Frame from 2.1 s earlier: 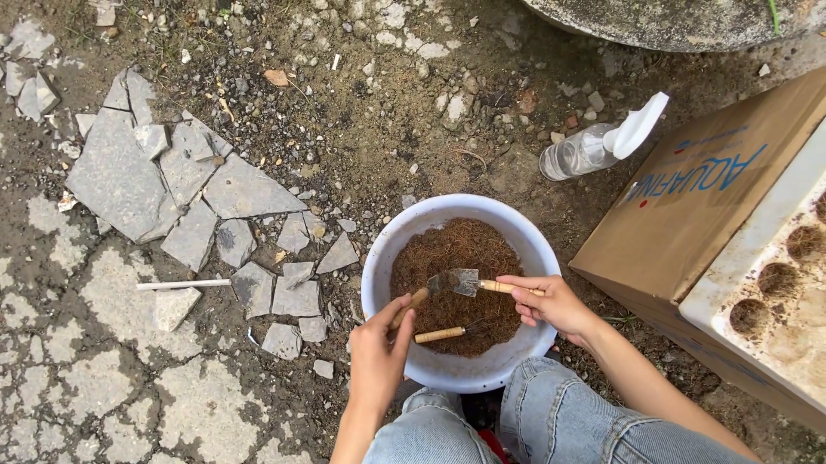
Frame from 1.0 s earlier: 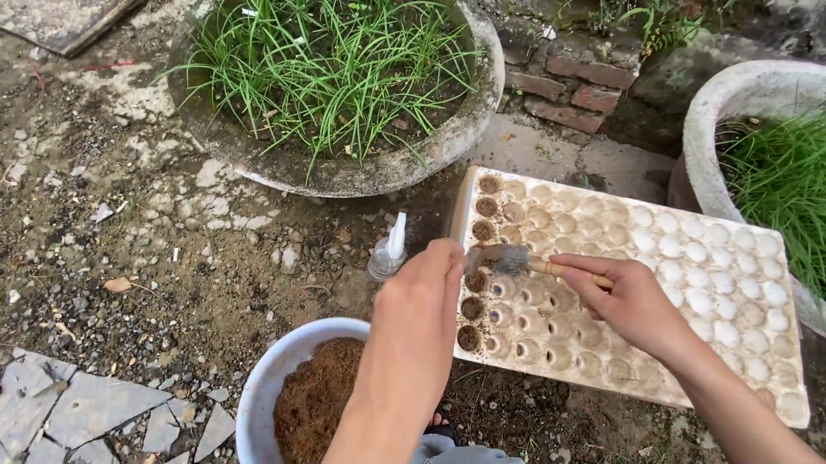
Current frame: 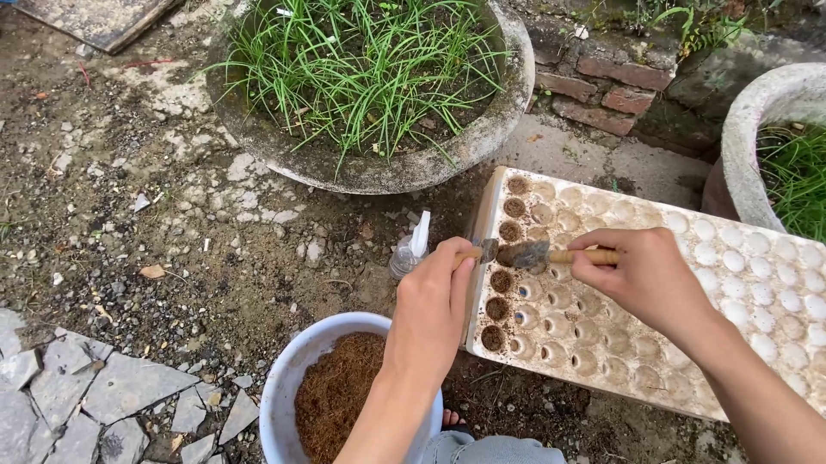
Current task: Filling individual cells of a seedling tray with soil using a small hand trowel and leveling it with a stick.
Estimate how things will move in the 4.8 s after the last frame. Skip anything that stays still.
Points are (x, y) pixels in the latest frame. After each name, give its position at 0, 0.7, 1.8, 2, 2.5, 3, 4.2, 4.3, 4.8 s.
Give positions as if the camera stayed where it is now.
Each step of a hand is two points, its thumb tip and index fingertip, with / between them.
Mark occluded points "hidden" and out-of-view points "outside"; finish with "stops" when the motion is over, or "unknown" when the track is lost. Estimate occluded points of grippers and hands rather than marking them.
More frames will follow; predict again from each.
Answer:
wide mini trowel with wooden handle: (555, 256) (549, 250) (352, 369) (352, 369) (355, 372) (356, 376) (356, 372) (356, 374) (359, 378)
narrow mini spade with wooden handle: (475, 253) (319, 285) (295, 396) (297, 392) (298, 400) (311, 404) (295, 400) (298, 403) (299, 409)
left hand: (470, 265)/(477, 250) (297, 294)/(297, 270) (298, 402)/(301, 395) (299, 403)/(301, 394) (299, 413)/(302, 404) (307, 420)/(308, 412) (298, 419)/(301, 403) (301, 418)/(303, 403) (301, 426)/(302, 413)
right hand: (575, 263)/(570, 253) (585, 252)/(572, 249) (358, 370)/(357, 364) (359, 372)/(358, 365) (361, 376)/(361, 372) (365, 375)/(365, 369) (360, 380)/(361, 373) (363, 376)/(363, 370) (367, 380)/(370, 375)

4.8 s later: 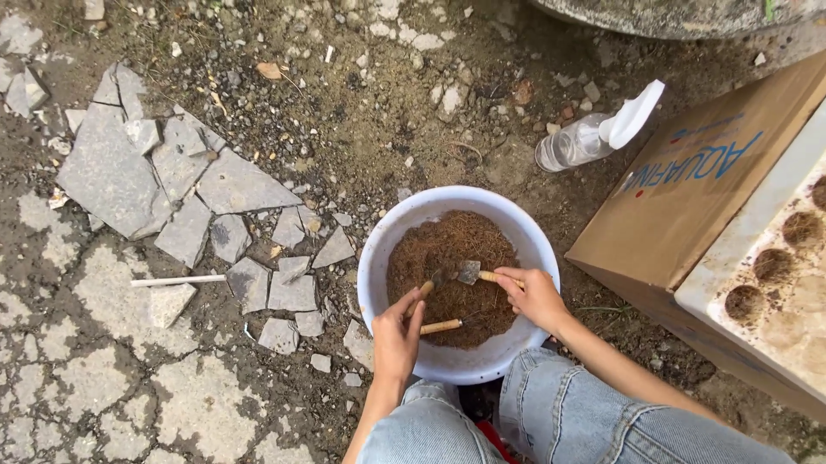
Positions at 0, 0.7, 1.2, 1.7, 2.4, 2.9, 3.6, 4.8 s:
wide mini trowel with wooden handle: (485, 275) (476, 263) (487, 277) (498, 290) (755, 329) outside outside outside
narrow mini spade with wooden handle: (425, 289) (424, 272) (410, 295) (416, 300) (388, 254) outside outside outside
left hand: (425, 309)/(426, 294) (425, 288)/(428, 274) (402, 317)/(401, 296) (410, 321)/(404, 301) (352, 293)/(339, 261) outside outside outside
right hand: (498, 282)/(497, 275) (486, 270)/(484, 261) (508, 289)/(498, 274) (522, 305)/(510, 285) outside/(787, 334) outside outside outside

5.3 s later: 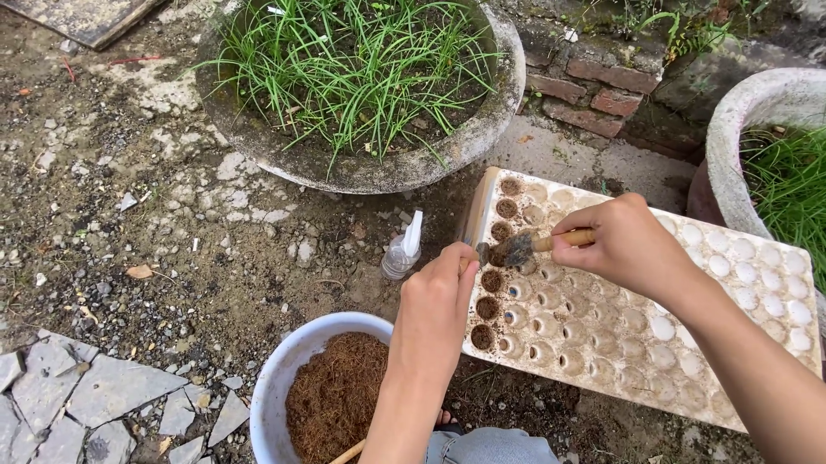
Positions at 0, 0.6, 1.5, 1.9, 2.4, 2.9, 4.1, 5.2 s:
wide mini trowel with wooden handle: (541, 244) (542, 248) (539, 242) (341, 365) (327, 365) (332, 358) (439, 353) (564, 235)
narrow mini spade with wooden handle: (474, 256) (477, 253) (355, 258) (267, 418) (287, 377) (284, 378) (213, 332) (483, 242)
left hand: (477, 269)/(474, 254) (483, 273)/(477, 254) (344, 281)/(339, 264) (266, 421)/(263, 418) (290, 384)/(290, 377) (288, 390)/(289, 379) (198, 368)/(183, 337) (485, 247)/(479, 233)
right hand: (556, 247)/(549, 246) (556, 252)/(547, 257) (565, 252)/(555, 246) (364, 360)/(358, 353) (329, 367)/(330, 361) (343, 360)/(341, 354) (487, 363)/(459, 346) (574, 246)/(567, 235)

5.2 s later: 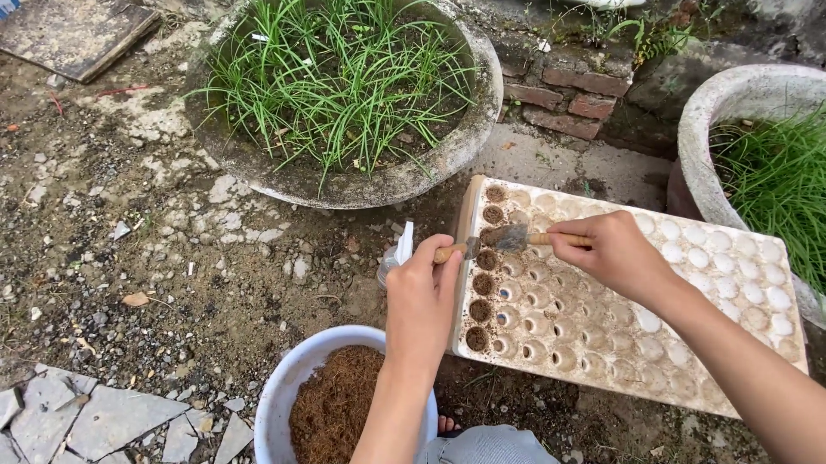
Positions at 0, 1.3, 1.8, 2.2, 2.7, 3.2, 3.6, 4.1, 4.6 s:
wide mini trowel with wooden handle: (537, 238) (535, 230) (528, 229) (532, 235) (527, 233) (464, 300) (342, 400) (341, 393) (337, 400)
narrow mini spade with wooden handle: (457, 250) (452, 246) (454, 245) (453, 249) (452, 249) (253, 319) (269, 457) (272, 444) (283, 443)
left hand: (458, 255)/(454, 242) (453, 250)/(446, 240) (454, 250)/(447, 241) (452, 251)/(445, 241) (451, 252)/(444, 243) (245, 333)/(239, 318) outside/(264, 455) (274, 453)/(272, 445) (285, 455)/(281, 449)
right hand: (546, 248)/(540, 238) (546, 224)/(544, 227) (538, 226)/(537, 233) (542, 229)/(539, 236) (537, 223)/(539, 233) (495, 309)/(477, 293) (353, 394)/(350, 386) (346, 398)/(344, 392) (344, 403)/(343, 396)

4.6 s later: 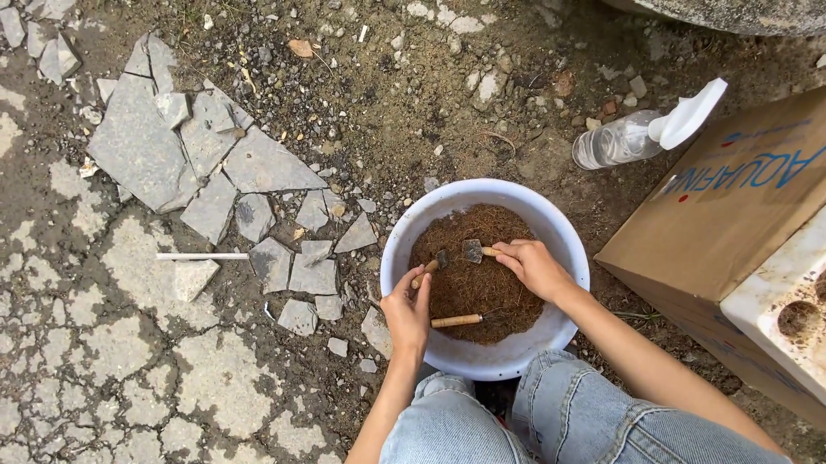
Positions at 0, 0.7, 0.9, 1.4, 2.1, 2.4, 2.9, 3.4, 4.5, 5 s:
wide mini trowel with wooden handle: (488, 251) (503, 262) (510, 259) (496, 268) (465, 260) (456, 255) (451, 263) (450, 266) (554, 301) outside
narrow mini spade with wooden handle: (431, 267) (417, 286) (413, 289) (423, 286) (399, 273) (403, 267) (406, 277) (403, 282) (340, 283) hidden
left hand: (430, 278)/(426, 270) (411, 305)/(404, 290) (409, 304)/(400, 290) (421, 301)/(411, 286) (403, 294)/(395, 280) (407, 285)/(401, 274) (410, 298)/(405, 284) (409, 300)/(400, 284) (293, 324)/(272, 305) unknown
right hand: (496, 258)/(493, 250) (519, 269)/(511, 256) (520, 267)/(516, 255) (502, 270)/(500, 263) (481, 268)/(477, 256) (462, 267)/(459, 261) (460, 268)/(458, 260) (458, 272)/(454, 258) (598, 319)/(566, 292) outside

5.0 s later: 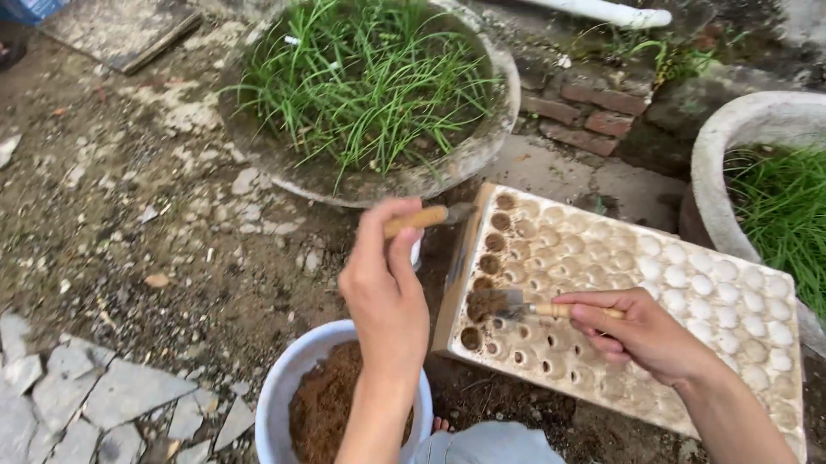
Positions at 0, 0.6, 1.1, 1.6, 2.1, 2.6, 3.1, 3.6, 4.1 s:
wide mini trowel with wooden handle: (542, 309) (565, 226) (566, 226) (572, 233) (564, 204) (565, 208) (576, 214) (588, 221) (470, 350)
narrow mini spade with wooden handle: (429, 217) (474, 231) (487, 220) (504, 219) (509, 214) (501, 202) (498, 194) (516, 198) (371, 227)
left hand: (405, 229)/(410, 206) (466, 244)/(471, 222) (487, 230)/(489, 214) (504, 239)/(508, 219) (509, 229)/(509, 212) (504, 210)/(499, 193) (501, 203)/(495, 188) (515, 218)/(516, 199) (353, 213)/(352, 208)
right hand: (573, 314)/(546, 304) (584, 228)/(575, 226) (592, 228)/(582, 222) (603, 235)/(590, 229) (588, 208)/(580, 202) (589, 210)/(579, 204) (602, 217)/(590, 210) (618, 229)/(599, 223) (510, 360)/(480, 344)

